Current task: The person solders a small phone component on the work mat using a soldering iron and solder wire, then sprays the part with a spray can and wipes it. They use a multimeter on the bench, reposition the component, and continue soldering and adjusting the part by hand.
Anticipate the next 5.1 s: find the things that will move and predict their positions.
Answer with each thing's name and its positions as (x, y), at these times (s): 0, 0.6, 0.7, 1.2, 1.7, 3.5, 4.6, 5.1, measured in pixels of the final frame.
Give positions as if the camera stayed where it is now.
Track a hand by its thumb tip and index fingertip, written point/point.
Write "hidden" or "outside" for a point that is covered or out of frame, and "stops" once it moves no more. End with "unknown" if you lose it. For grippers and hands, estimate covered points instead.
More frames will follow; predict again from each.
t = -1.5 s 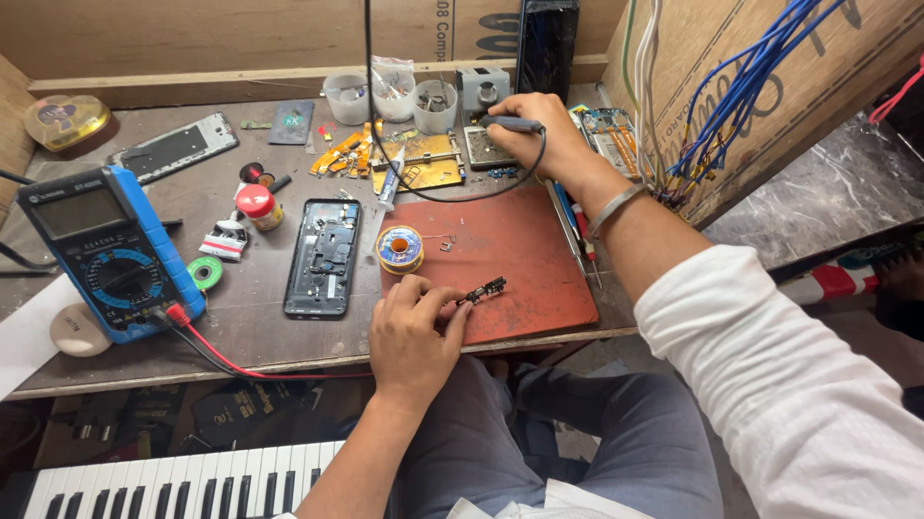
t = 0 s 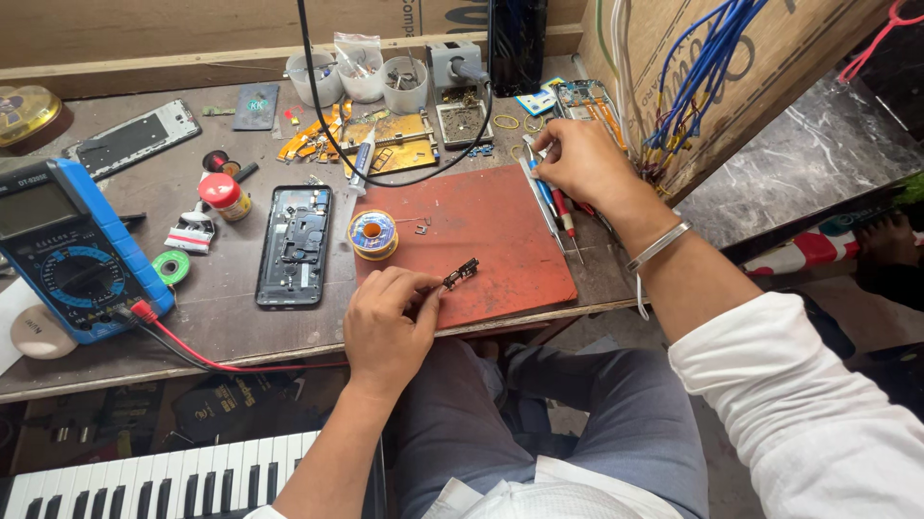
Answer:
blue-handled brush: (544, 187) (538, 182) (528, 175) (518, 222) (540, 223) (577, 234) (576, 261) (556, 249)
yellow spray can: hidden hidden hidden hidden hidden hidden (235, 189) (144, 263)
right hand: (532, 170)/(535, 150) (514, 157)/(524, 123) (514, 145)/(517, 105) (517, 220)/(515, 193) (519, 234)/(523, 222) (533, 227)/(531, 205) (546, 257)/(541, 239) (529, 247)/(525, 229)

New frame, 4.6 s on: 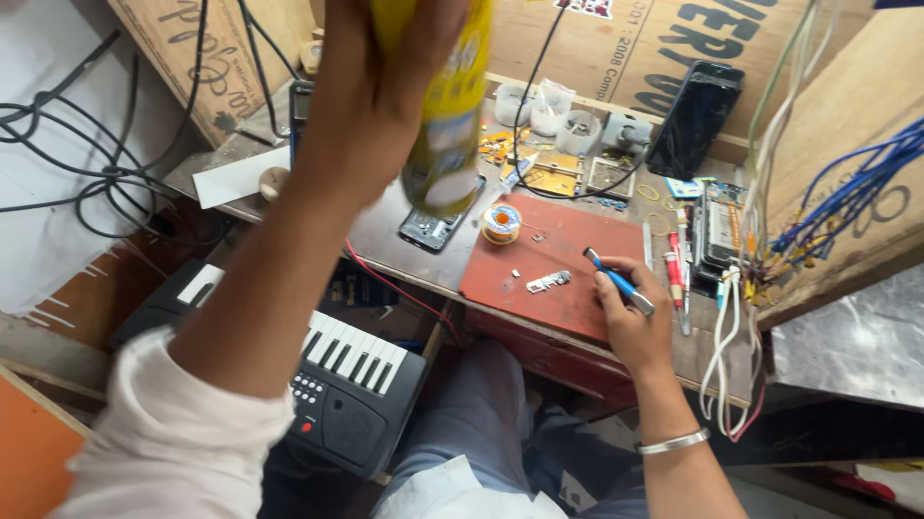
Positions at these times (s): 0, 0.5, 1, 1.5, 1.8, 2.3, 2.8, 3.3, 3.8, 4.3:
blue-handled brush: (619, 281) (611, 269) (606, 264) (559, 183) (536, 134) (522, 123) (529, 125) (589, 259) (572, 271) (577, 261)
yellow spray can: (440, 94) (352, 152) (356, 176) (344, 175) (350, 176) (354, 177) (353, 180) (343, 159) stops
left hand: (447, 9)/outside (409, 142)/(324, 107) (403, 167)/(318, 143) (369, 143)/(288, 78) (363, 131)/(328, 78) (362, 127)/(331, 78) (364, 127)/(329, 74) (483, 233)/(483, 204) (522, 252)/(527, 226) (522, 246)/(523, 227)
right hand: (600, 276)/(603, 264) (590, 263)/(594, 251) (584, 258)/(593, 242) (557, 181)/(544, 174) (530, 127)/(514, 125) (520, 114)/(501, 120) (526, 117)/(508, 120) (568, 252)/(573, 243) (555, 259)/(560, 248) (557, 252)/(559, 246)

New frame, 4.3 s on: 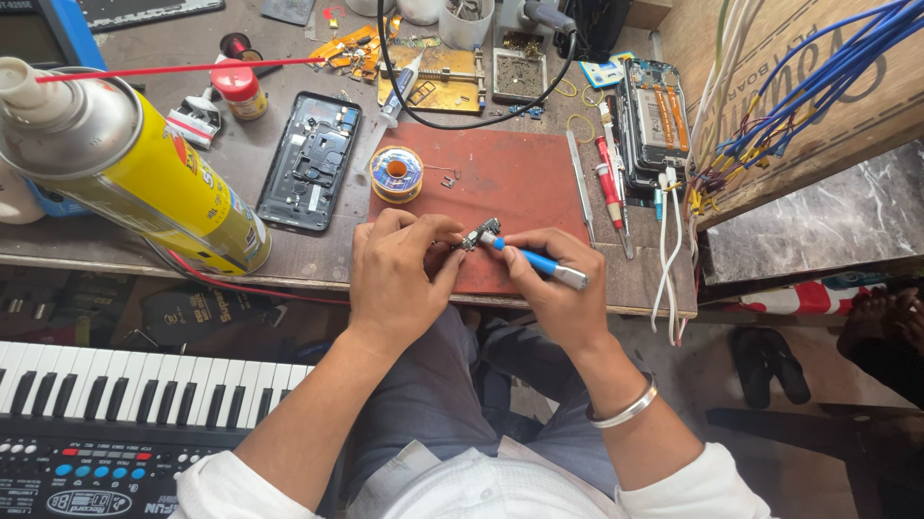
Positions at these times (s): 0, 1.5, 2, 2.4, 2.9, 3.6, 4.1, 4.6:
small phone circuit board: (479, 234) (480, 234) (480, 235) (482, 236) (485, 240) (486, 242) (486, 242) (489, 255)
blue-handled brush: (534, 259) (531, 261) (532, 258) (544, 268) (545, 270) (546, 270) (543, 269) (557, 280)
right hand: (507, 253)/(506, 242) (509, 253)/(507, 240) (511, 252)/(510, 242) (512, 253)/(516, 248) (514, 258)/(518, 248) (516, 256)/(519, 252) (518, 259)/(521, 253) (529, 267)/(534, 263)

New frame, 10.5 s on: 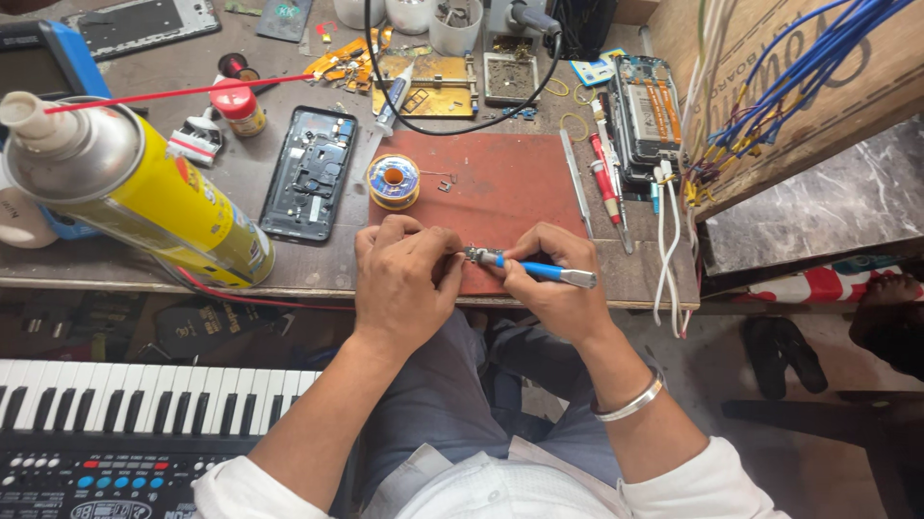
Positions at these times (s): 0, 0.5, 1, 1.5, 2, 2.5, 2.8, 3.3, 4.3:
small phone circuit board: (482, 255) (511, 249) (513, 254) (496, 241) (485, 231) stops
blue-handled brush: (537, 268) (579, 235) (561, 253) (557, 235) (534, 242) (528, 242) (535, 244) (543, 256) (532, 266)
left hand: (459, 259)/(457, 249) (463, 265)/(465, 252) (496, 260)/(500, 240) (475, 258)/(474, 238) (460, 239)/(460, 226) (461, 238)/(459, 211) (461, 238)/(461, 212) (458, 240)/(459, 216) (460, 238)/(461, 222)
right hand: (514, 264)/(519, 262) (559, 226)/(558, 200) (531, 258)/(540, 233) (522, 237)/(531, 215) (509, 240)/(512, 218) (504, 243)/(505, 220) (513, 237)/(514, 218) (519, 248)/(521, 231) (511, 263)/(507, 249)

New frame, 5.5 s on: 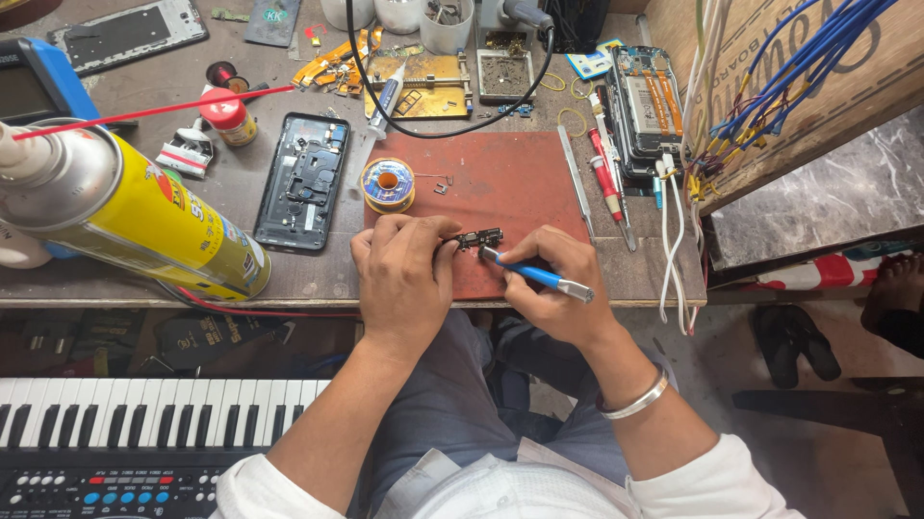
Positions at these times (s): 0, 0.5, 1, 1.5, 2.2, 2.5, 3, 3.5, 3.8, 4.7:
blue-handled brush: (537, 274) (527, 271) (530, 273) (522, 271) (526, 266) (526, 263) (519, 261) (533, 263) stops

